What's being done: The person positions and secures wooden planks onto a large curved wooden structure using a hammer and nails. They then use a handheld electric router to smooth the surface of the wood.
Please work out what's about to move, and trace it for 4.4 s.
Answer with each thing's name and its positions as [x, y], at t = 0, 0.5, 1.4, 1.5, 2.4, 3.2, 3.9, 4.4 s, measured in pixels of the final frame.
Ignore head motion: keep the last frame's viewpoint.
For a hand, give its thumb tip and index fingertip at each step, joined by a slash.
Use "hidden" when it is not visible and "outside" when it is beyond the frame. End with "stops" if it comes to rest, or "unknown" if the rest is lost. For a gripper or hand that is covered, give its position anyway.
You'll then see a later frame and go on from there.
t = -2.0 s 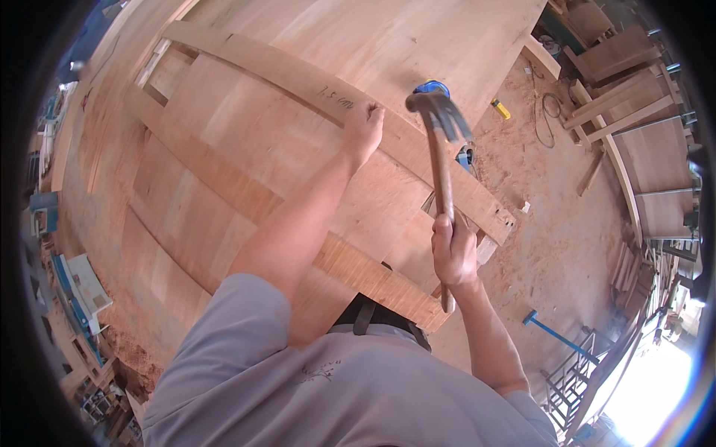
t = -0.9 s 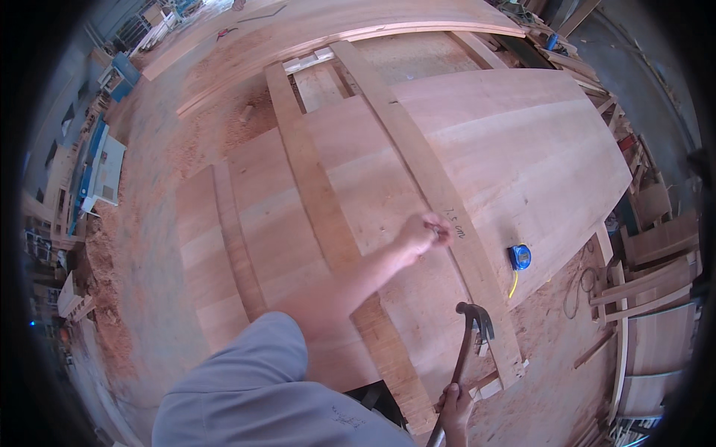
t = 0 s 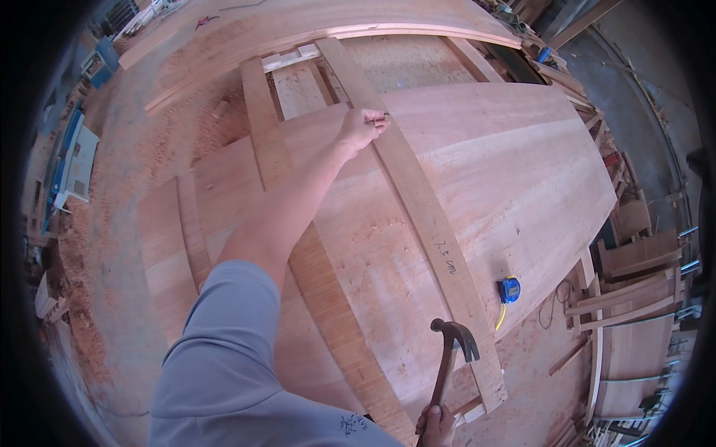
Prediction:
claw hammer with wooden handle: [444, 371] [442, 363] [448, 297] [445, 253] [418, 160] [421, 160] [419, 171] [491, 359]
left hand: [382, 124]/[383, 116] [388, 112]/[385, 116] [398, 126]/[395, 122] [396, 128]/[394, 122] [378, 123]/[374, 109] [378, 123]/[372, 108] [381, 123]/[377, 110] [382, 132]/[373, 123]
right hand: [434, 404]/[424, 414] [434, 397]/[425, 410] [443, 327]/[433, 342] [442, 280]/[432, 298] [414, 154]/[413, 184] [415, 153]/[419, 181] [414, 164]/[421, 190] [464, 396]/[466, 400]

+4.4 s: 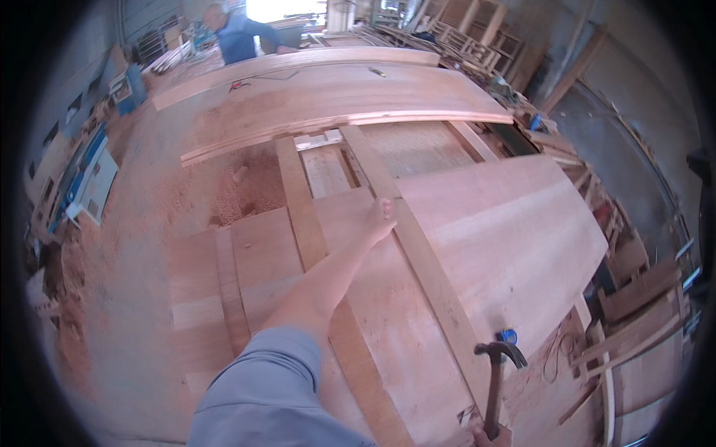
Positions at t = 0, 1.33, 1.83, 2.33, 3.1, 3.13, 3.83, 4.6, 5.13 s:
claw hammer with wooden handle: [494, 391] hidden outside [563, 432] [620, 318] [620, 323] [608, 259] [607, 242] [607, 242]
blue tape measure: [507, 336] [507, 336] [496, 328] [497, 327] [552, 419] [552, 419] [563, 385] [605, 298] [564, 220]
left hand: [392, 214]/[385, 206] [457, 438]/[463, 424] [490, 330]/[485, 304] [493, 325]/[482, 322] [542, 414]/[537, 413] [542, 413]/[537, 412] [556, 383]/[548, 384] [607, 307]/[606, 290] [560, 401]/[552, 404]
right hand: [473, 425]/[476, 430] outside outside outside [604, 338]/[602, 340] [601, 345]/[600, 348] [596, 273]/[596, 277] [598, 295]/[592, 292] [567, 217]/[565, 210]

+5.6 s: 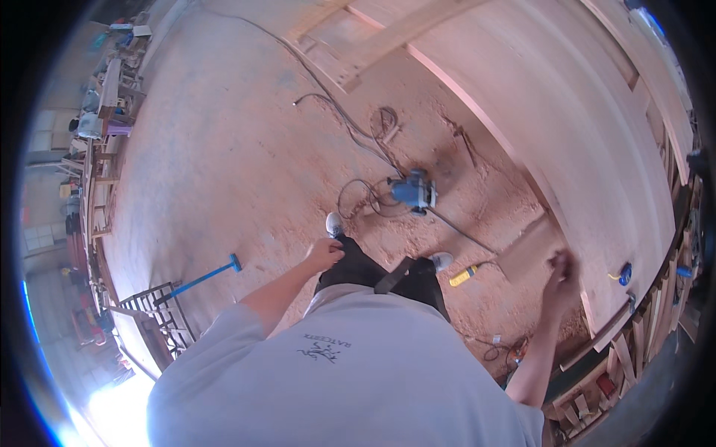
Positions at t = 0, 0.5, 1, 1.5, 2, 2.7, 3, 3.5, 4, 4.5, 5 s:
yellow extension socket: [462, 276] [462, 276] [462, 276] [462, 276] [466, 278] [462, 253] [461, 201] [432, 141] [405, 107] stops
black power cord with plug: [296, 102] [296, 102] [296, 102] [296, 102] [296, 102] [296, 102] [296, 102] [296, 102] [293, 101] [288, 106] [327, 81]
left hand: [341, 254]/[340, 247] [265, 196]/[267, 195] [278, 215]/[281, 214] [367, 287]/[371, 279] [400, 306]/[408, 299] [397, 295]/[402, 293] [407, 284]/[412, 280] [365, 202]/[366, 200] [353, 167]/[355, 170] [330, 145]/[334, 151] [339, 135]/[344, 137]
right hand: [560, 258]/[562, 251] [403, 301]/[406, 301] [386, 312]/[387, 314] [434, 294]/[443, 301] [455, 280]/[462, 293] [462, 249]/[456, 253] [458, 199]/[453, 204] [427, 131]/[423, 138] [362, 147]/[367, 145] [354, 177]/[355, 173] [360, 111]/[354, 117]

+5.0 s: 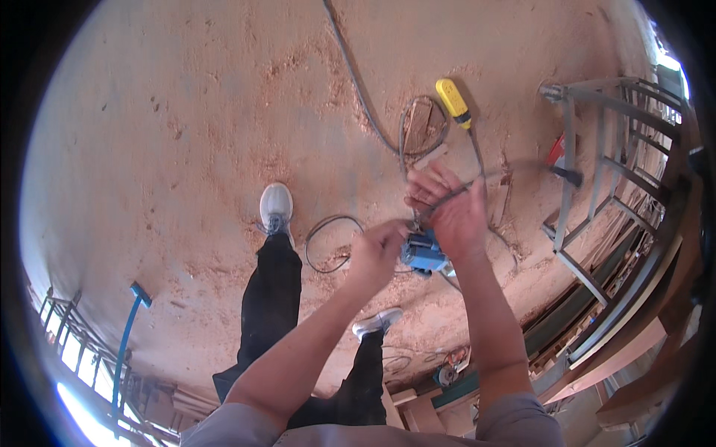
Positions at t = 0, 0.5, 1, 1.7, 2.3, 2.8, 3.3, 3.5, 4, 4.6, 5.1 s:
blue electric router: [426, 253] [426, 253] [426, 253] [426, 253] [426, 253] [426, 253] [439, 241] [434, 238] [445, 231] [470, 378] [446, 438]
black power cord with plug: [568, 175] [483, 104] [466, 103] [462, 103] [454, 97] [462, 100] stops
left hand: [402, 228]/[406, 225] [415, 278]/[412, 249] [423, 310]/[420, 271] [428, 338]/[436, 308] [430, 338]/[437, 316] [403, 337]/[407, 319] [402, 362]/[405, 344] [406, 363]/[407, 347] [398, 343]/[398, 327] [393, 380]/[390, 361] outside
right hand: [471, 176]/[437, 167] [494, 111]/[490, 118] [478, 108]/[476, 113] [469, 112]/[470, 111] [464, 97]/[469, 102] [436, 253]/[432, 260] [426, 264]/[428, 265] [431, 258]/[428, 255] [452, 253]/[454, 254] [491, 409]/[491, 410] outside

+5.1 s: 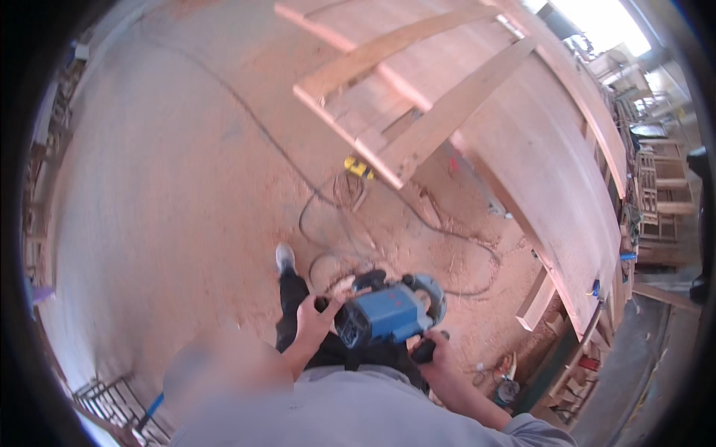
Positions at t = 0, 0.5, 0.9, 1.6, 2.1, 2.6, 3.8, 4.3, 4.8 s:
blue electric router: [388, 313] [373, 304] [377, 329] [267, 174] [359, 183] [370, 288] [499, 102] [644, 80] [541, 31]
left hand: [342, 300]/[330, 304] [370, 290]/[360, 282] [348, 359]/[365, 371] [203, 215]/[200, 138] [267, 139]/[306, 138] [283, 167]/[281, 166] [443, 10]/[436, 9] [569, 6]/[560, 8] outside/[510, 1]
right hand: [426, 333]/[426, 335] [396, 334]/[388, 337] [474, 293]/[485, 254] [342, 187]/[352, 153] [476, 286]/[513, 277] [428, 359]/[429, 339] [638, 306]/[624, 292] [691, 183]/[696, 209] [568, 53]/[569, 60]

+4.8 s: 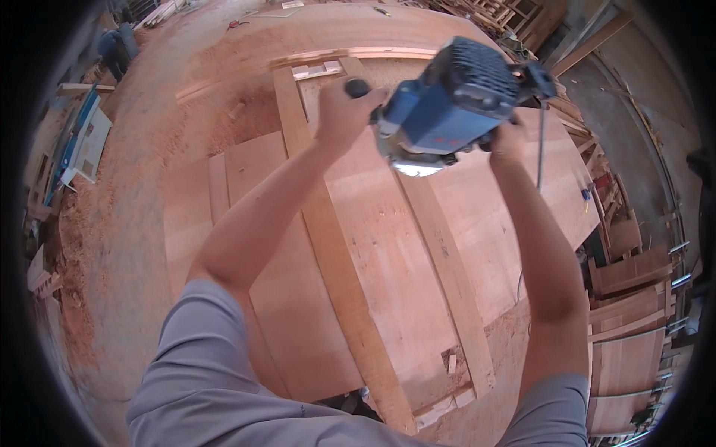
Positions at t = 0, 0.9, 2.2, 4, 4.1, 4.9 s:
blue electric router: [445, 106] [363, 89] stops
left hand: [385, 92]/[373, 104] [327, 89]/[324, 94] [326, 85]/[325, 89] [321, 87]/[320, 94] stops
right hand: [493, 104]/[493, 106] [396, 79]/[397, 87] [394, 81]/[394, 89] [395, 72]/[390, 81] stops

